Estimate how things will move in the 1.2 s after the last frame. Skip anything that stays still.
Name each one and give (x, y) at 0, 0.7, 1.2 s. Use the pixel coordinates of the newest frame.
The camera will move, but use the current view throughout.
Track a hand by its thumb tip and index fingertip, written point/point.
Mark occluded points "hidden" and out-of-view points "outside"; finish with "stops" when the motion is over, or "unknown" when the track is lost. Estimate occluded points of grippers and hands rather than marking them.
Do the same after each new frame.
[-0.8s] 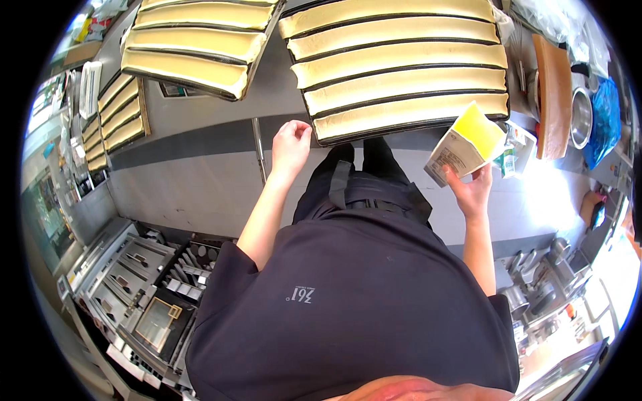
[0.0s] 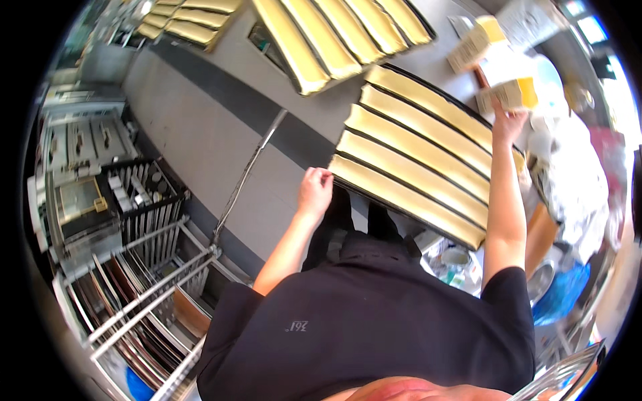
right hand: (497, 98)/(515, 100) (370, 152)/(370, 147) (353, 158)/(354, 153)

